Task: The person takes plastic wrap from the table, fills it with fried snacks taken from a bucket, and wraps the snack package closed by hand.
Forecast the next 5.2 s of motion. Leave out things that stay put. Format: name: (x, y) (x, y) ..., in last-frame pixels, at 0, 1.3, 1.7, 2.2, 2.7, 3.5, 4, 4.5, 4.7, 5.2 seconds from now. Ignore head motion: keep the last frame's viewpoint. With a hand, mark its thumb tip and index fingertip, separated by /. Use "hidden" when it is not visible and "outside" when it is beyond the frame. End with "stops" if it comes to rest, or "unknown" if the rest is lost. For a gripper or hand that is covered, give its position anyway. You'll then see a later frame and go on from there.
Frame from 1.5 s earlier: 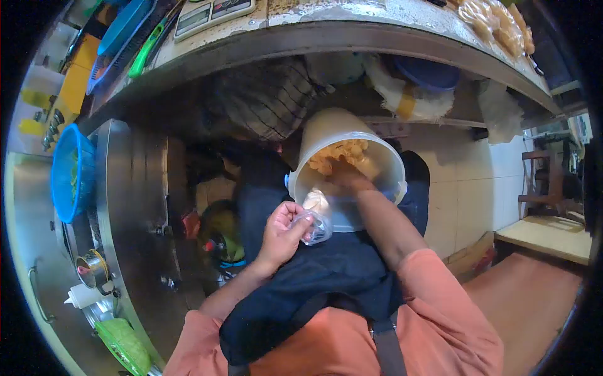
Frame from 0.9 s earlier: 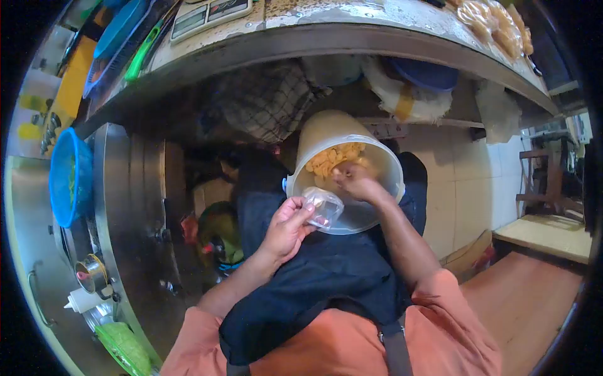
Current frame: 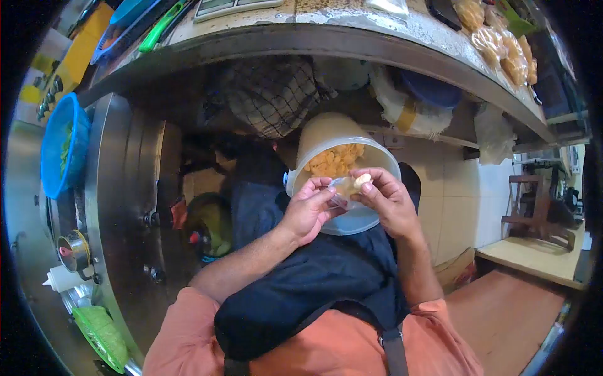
clear plastic snack bag: (343, 193) (325, 213) (313, 218) (316, 217) (318, 217) (333, 200) (315, 195) (328, 211) (328, 213) (321, 222)
pale fried snack pieces: hidden hidden hidden hidden (320, 171) (348, 191) hidden hidden hidden hidden
left hand: (331, 187)/(331, 181) (319, 209)/(317, 194) (308, 221)/(304, 217) (311, 219)/(307, 215) (312, 216)/(310, 213) (322, 189)/(328, 187) (319, 212)/(313, 208) (327, 205)/(318, 208) (322, 205)/(314, 205) (317, 222)/(308, 222)
right hand: (365, 184)/(357, 173) (362, 182)/(361, 161) (329, 167)/(330, 163) (317, 174)/(319, 170) (318, 173)/(324, 171) (352, 196)/(358, 186) (431, 335)/(419, 328) (350, 246)/(344, 220) (347, 241)/(344, 228) (325, 176)/(324, 159)

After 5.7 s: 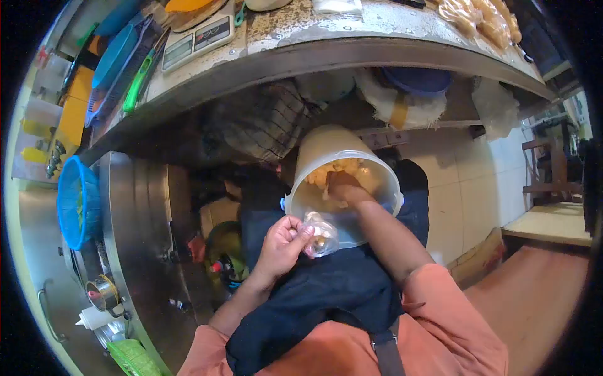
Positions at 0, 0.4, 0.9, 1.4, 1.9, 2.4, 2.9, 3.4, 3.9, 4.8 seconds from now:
clear plastic snack bag: (319, 234) (326, 213) (334, 199) (330, 201) (333, 206) (323, 202) (345, 195) (346, 207) (328, 243) (323, 240)
pale fried snack pieces: (328, 193) (350, 186) (352, 191) (355, 193) (340, 208) hidden hidden hidden hidden hidden
left hand: (310, 228)/(306, 231) (315, 208)/(314, 209) (318, 196)/(321, 196) (318, 200)/(316, 197) (323, 204)/(322, 199) (307, 177)/(304, 168) (302, 169)/(352, 154) (346, 230)/(353, 191) (330, 263)/(335, 255) (314, 235)/(311, 232)
right hand: (332, 194)/(332, 185) (357, 178)/(350, 173) (350, 194)/(349, 186) (365, 191)/(366, 179) (351, 217)/(345, 200) (349, 219)/(348, 204) (327, 113)/(332, 112) (346, 167)/(350, 165) (338, 272)/(339, 263) (329, 182)/(329, 178)

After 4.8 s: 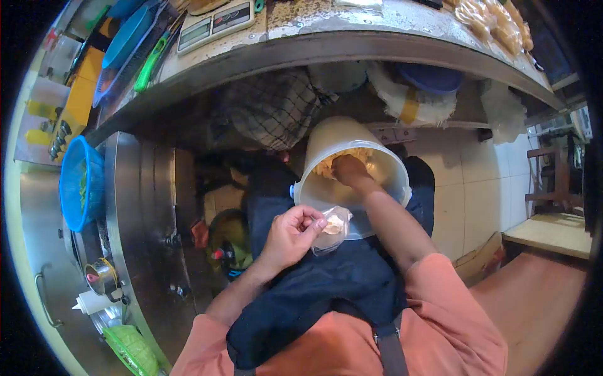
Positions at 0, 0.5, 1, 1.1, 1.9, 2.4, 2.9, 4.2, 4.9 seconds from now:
clear plastic snack bag: (332, 228) (339, 207) (332, 205) (328, 196) (340, 209) (338, 208) (327, 214) (291, 133) (320, 120)
pale fried snack pieces: hidden (360, 188) (332, 206) hidden hidden hidden hidden hidden hidden
left hand: (323, 223)/(321, 220) (327, 204)/(325, 195) (317, 202)/(314, 182) (311, 200)/(303, 168) (349, 162)/(363, 153) (359, 193)/(364, 176) (354, 187)/(359, 188) (317, 170)/(359, 156) (340, 168)/(366, 161)
right hand: (337, 173)/(337, 170) (361, 183)/(359, 172) (350, 212)/(349, 200) (344, 213)/(343, 199) (335, 205)/(300, 161) (366, 191)/(325, 152) (387, 169)/(358, 130) (332, 198)/(336, 189) (354, 172)/(349, 174)

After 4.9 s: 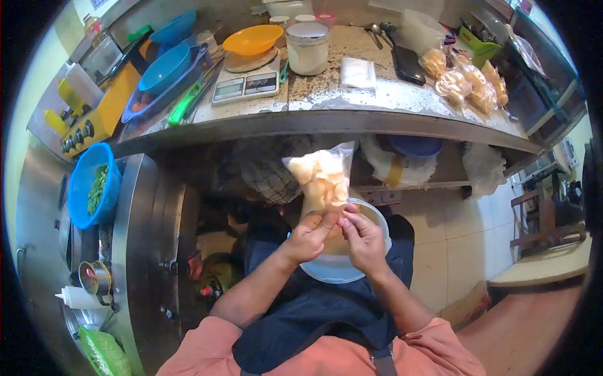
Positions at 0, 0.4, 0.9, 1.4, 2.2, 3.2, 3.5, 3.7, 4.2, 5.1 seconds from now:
clear plastic snack bag: (321, 178) (364, 204) (352, 217) (361, 200) (370, 204) (359, 264) (360, 268) (360, 266) (373, 271) (376, 275)
left hand: (334, 213)/(353, 211) (344, 237)/(340, 233) (349, 222)/(349, 221) (354, 207)/(352, 202) (354, 219)/(354, 214) (359, 231)/(359, 228) (359, 234)/(364, 233) (358, 233)/(363, 229) (376, 241)/(373, 236) (375, 254)/(374, 250)
right hand: (344, 219)/(340, 220) (353, 245)/(352, 237) (354, 232)/(357, 221) (361, 218)/(364, 212) (367, 231)/(374, 220) (362, 227)/(360, 229) (362, 230)/(357, 231) (362, 229)/(355, 229) (378, 248)/(379, 246) (385, 256)/(380, 251)

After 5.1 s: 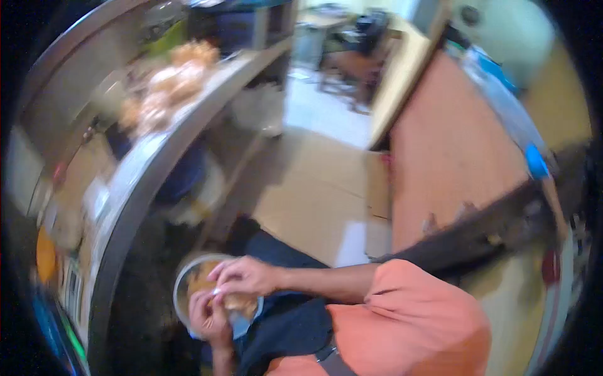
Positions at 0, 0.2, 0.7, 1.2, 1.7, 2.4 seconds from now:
clear plastic snack bag: (239, 304) (225, 313) (221, 333) (232, 336) (239, 333) (211, 331)
left hand: (220, 295)/(216, 294) (209, 306)/(205, 304) (210, 327)/(204, 328) (217, 335)/(208, 331) (203, 330)/(196, 330) (196, 320)/(186, 316)
right hand: (223, 292)/(219, 291) (211, 306)/(209, 304) (200, 319)/(201, 316) (209, 334)/(212, 331) (215, 330)/(221, 324) (193, 314)/(188, 308)

